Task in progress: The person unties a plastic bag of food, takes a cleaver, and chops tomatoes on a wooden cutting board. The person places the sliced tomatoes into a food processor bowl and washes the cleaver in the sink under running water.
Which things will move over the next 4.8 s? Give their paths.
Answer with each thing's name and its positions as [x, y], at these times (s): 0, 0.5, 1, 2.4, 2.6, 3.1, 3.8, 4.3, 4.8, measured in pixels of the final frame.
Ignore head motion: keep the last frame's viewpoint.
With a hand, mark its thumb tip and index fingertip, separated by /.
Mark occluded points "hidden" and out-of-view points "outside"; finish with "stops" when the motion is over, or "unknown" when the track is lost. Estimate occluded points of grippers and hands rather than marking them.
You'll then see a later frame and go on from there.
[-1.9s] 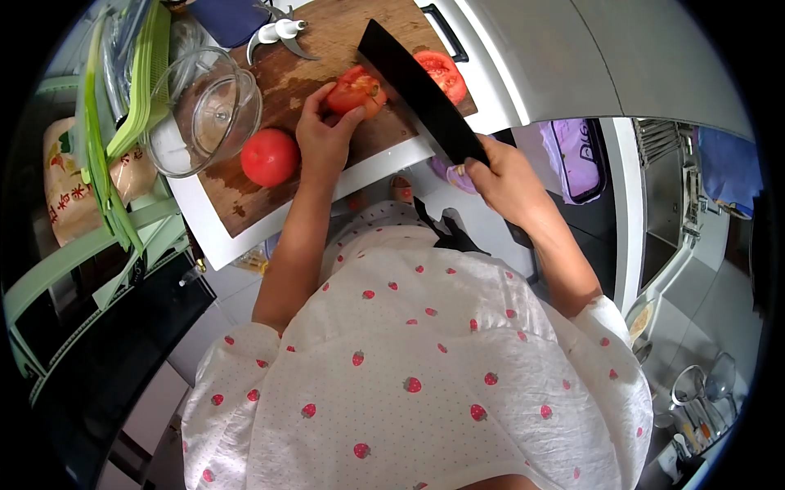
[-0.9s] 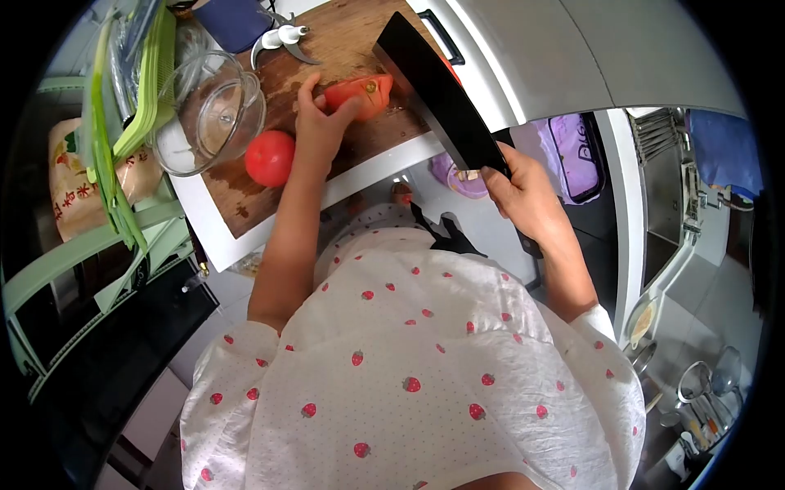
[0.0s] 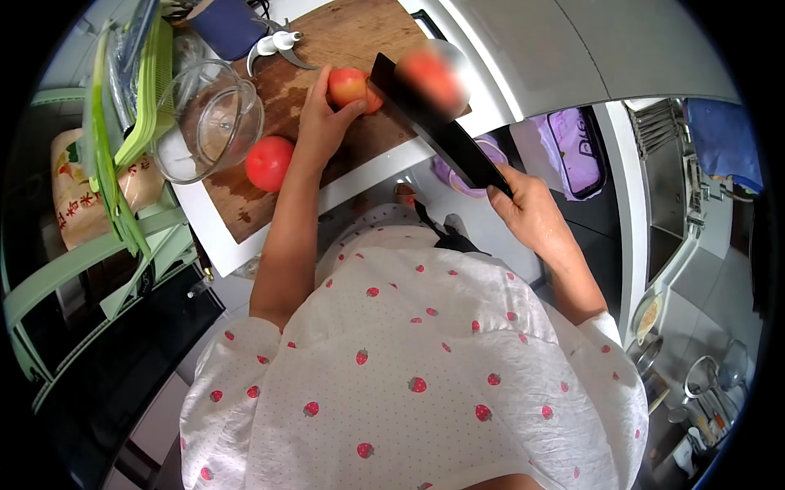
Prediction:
black cleaver: [439, 126] [409, 120] [413, 125] [393, 107] [397, 100] [378, 112] [391, 108] [387, 111] [405, 110]
red tomato half: [352, 89] [354, 88] [358, 91] [349, 98] [347, 100] stops
left hand: [366, 104]/[329, 67] [359, 97]/[336, 72] [366, 102]/[336, 78] [356, 123]/[333, 89] [355, 124]/[330, 91] [357, 121]/[327, 96] [362, 120]/[335, 98] [360, 120]/[335, 96] [358, 126]/[328, 106]
right hand: [492, 189]/[490, 178] [478, 189]/[473, 166] [479, 202]/[473, 177] [452, 182]/[447, 157] [451, 181]/[454, 155] [438, 196]/[446, 168] [447, 180]/[442, 156] [447, 191]/[451, 163] [450, 177]/[448, 155]

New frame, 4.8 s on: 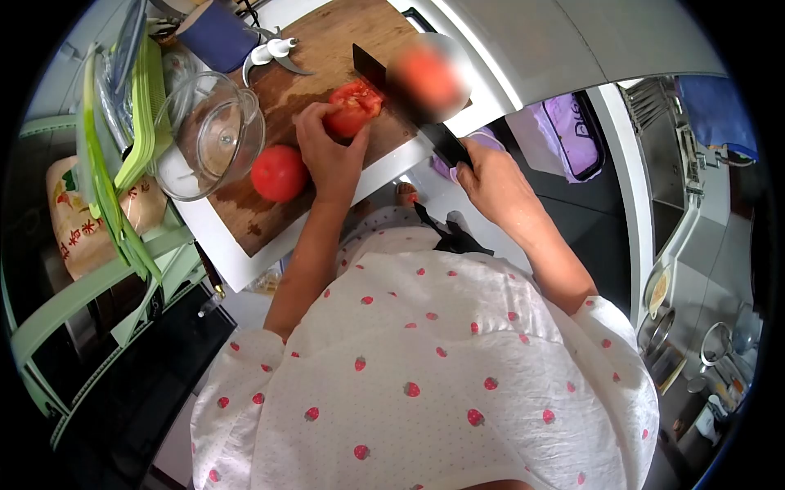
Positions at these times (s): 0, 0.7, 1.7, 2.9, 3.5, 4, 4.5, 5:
black cleaver: [411, 108] [389, 100] [402, 111] [365, 102] [391, 112] [386, 92] [377, 112] [397, 99]
left hand: [364, 128]/[332, 109] [352, 122]/[326, 103] [362, 121]/[329, 110] [350, 129]/[328, 122] [348, 135]/[328, 125] [346, 139]/[329, 130] [348, 138]/[330, 128] [344, 134]/[330, 120]
right hand: [461, 170]/[457, 148] [454, 154]/[448, 135] [466, 171]/[462, 150] [436, 148]/[430, 134] [460, 162]/[455, 145] [435, 143]/[434, 136] [445, 160]/[447, 154] [455, 153]/[456, 146]

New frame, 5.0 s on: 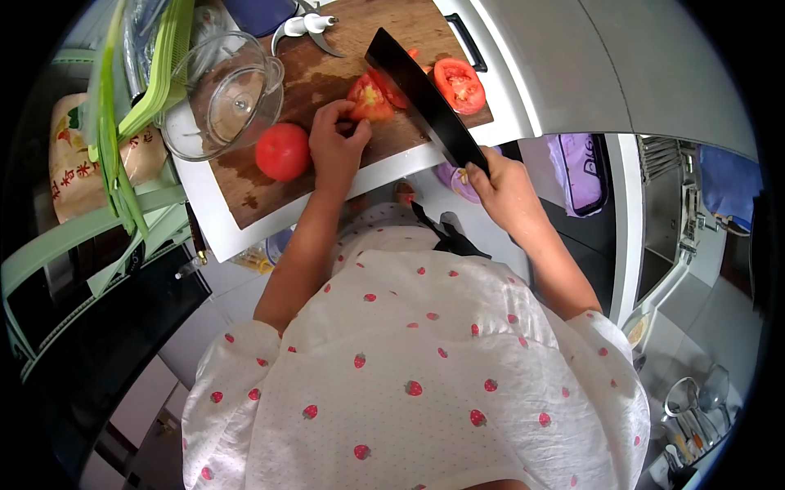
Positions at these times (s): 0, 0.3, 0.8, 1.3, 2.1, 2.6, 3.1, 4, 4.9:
black cleaver: [426, 100] [425, 114] [384, 96] [378, 104] [404, 129] [399, 136] [387, 123] [460, 93] [486, 115]
red tomato half: [372, 97] [370, 100] [370, 103] [377, 105] [378, 102] [390, 94] [396, 86] [405, 84] [417, 81]
left hand: [363, 124]/[352, 107] [363, 122]/[353, 106] [365, 125]/[355, 108] [367, 131]/[355, 116] [372, 125]/[358, 113] [374, 127]/[358, 105] [375, 131]/[362, 115] [380, 76]/[372, 56] [417, 113]/[402, 97]
right hand: [471, 167]/[473, 160] [476, 176]/[478, 167] [427, 152]/[434, 151] [441, 161]/[437, 156] [473, 202]/[469, 179] [470, 204]/[469, 190] [457, 188]/[453, 160] [488, 171]/[491, 171] [509, 195]/[507, 188]

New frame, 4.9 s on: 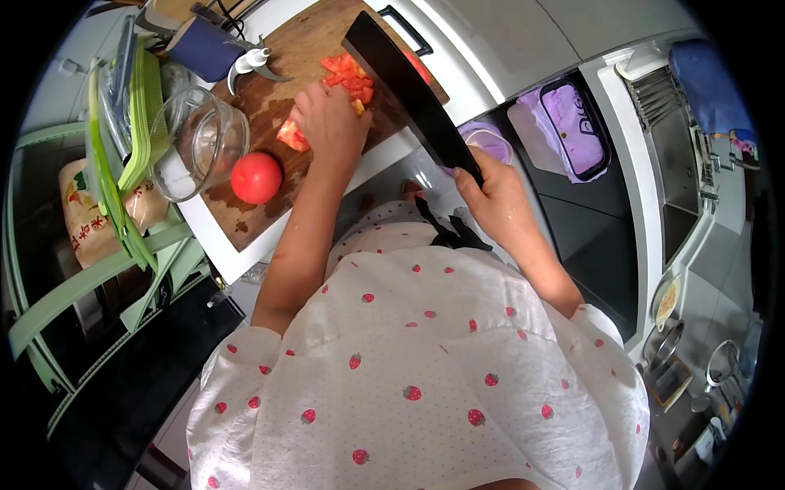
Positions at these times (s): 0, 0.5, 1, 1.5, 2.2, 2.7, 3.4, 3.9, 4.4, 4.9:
black cleaver: [411, 96] [440, 87] [519, 92] [346, 118] [309, 124] [318, 128] [322, 108] [414, 116] [391, 124] [445, 99]
red tomato half: [347, 80] [347, 80] [347, 80] [305, 123] [315, 119] [317, 125] [318, 112] [343, 84] [330, 120] [330, 120]
small tomato core piece: [363, 71] [363, 71] [363, 71] [363, 71] [363, 71] [363, 71] [363, 71] [363, 71] [363, 71] [330, 60]
left hand: [365, 113]/[344, 102] [380, 119]/[363, 122] [423, 141]/[419, 123] [299, 137]/[281, 125] [309, 140]/[297, 142] [306, 142]/[297, 143] [304, 135]/[293, 135] [341, 76]/[330, 55] [328, 85]/[324, 68] [336, 65]/[330, 51]
right hand: [457, 170]/[456, 164] [490, 170]/[488, 159] [545, 173]/[543, 156] [412, 171]/[411, 162] [370, 155]/[371, 144] [383, 169]/[385, 150] [381, 156]/[381, 140] [457, 185]/[457, 163] [430, 191]/[432, 169] [463, 190]/[469, 172]

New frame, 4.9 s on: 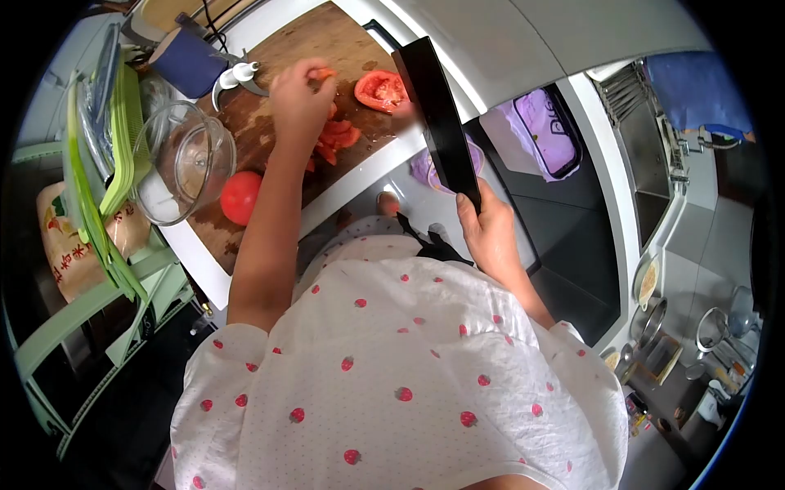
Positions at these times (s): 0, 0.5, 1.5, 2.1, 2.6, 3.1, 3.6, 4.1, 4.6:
black cleaver: [439, 113] [517, 132] [347, 122] [334, 125] [325, 132] [148, 216] [102, 237] [198, 133] [212, 111]
red tomato half: [335, 135] [335, 135] [312, 138] [314, 122] [317, 90] [196, 98] [195, 160] stops
small tomato core piece: [323, 75] [467, 159] hidden hidden hidden hidden hidden hidden hidden
left hand: [328, 80]/[322, 66] [455, 157]/[451, 145] [320, 187]/[275, 169] [342, 127]/[298, 101] [336, 116]/[318, 92] [188, 131]/[165, 121] [136, 188]/[135, 177] [272, 166]/[255, 148] [284, 144]/[277, 128]
right hand: [461, 198]/[464, 181] [533, 215]/[536, 192] [403, 160]/[407, 164] [383, 168]/[386, 169] [378, 175]/[381, 174] [255, 191]/[263, 187] [245, 173]/[253, 169] [339, 141]/[335, 128] [352, 126]/[343, 111]

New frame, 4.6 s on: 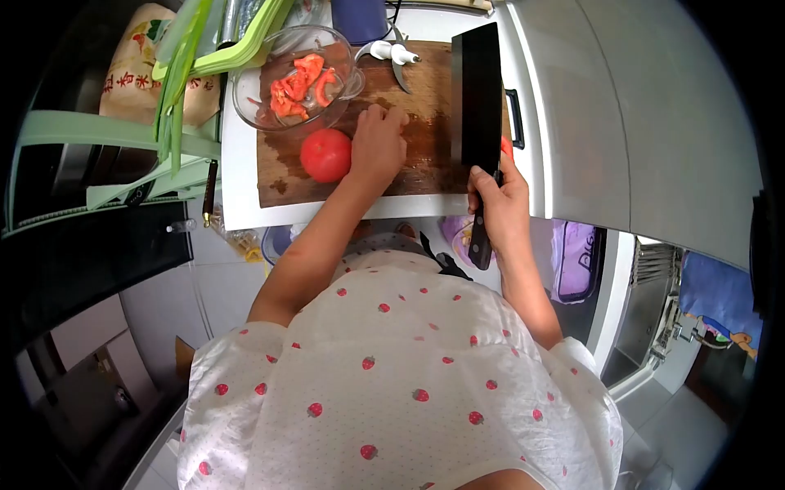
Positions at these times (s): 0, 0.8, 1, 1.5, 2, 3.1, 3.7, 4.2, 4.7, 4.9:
black cleaver: [477, 104] [463, 49] [453, 53] [443, 64] [438, 81] stops
red tomato half: [302, 89] [302, 89] [302, 89] [302, 89] [302, 89] [302, 89] [302, 89] [316, 87] [333, 92] [329, 93]
white food processor blade: [392, 53] [392, 53] [392, 53] [392, 53] [386, 51] [280, 79] [283, 75] [297, 18] [322, 13] [326, 14]
left hand: [395, 137]/[400, 121] [245, 132]/[251, 121] [246, 118]/[254, 108] [238, 102]/[246, 92] unknown
right hand: [472, 169]/[471, 152] [475, 108]/[482, 81] [455, 101]/[462, 78] [442, 112]/[452, 93] [403, 67]/[418, 55] [302, 65]/[286, 57] [298, 54]/[290, 53] [324, 2]/outside [347, 5]/outside [352, 7]/outside

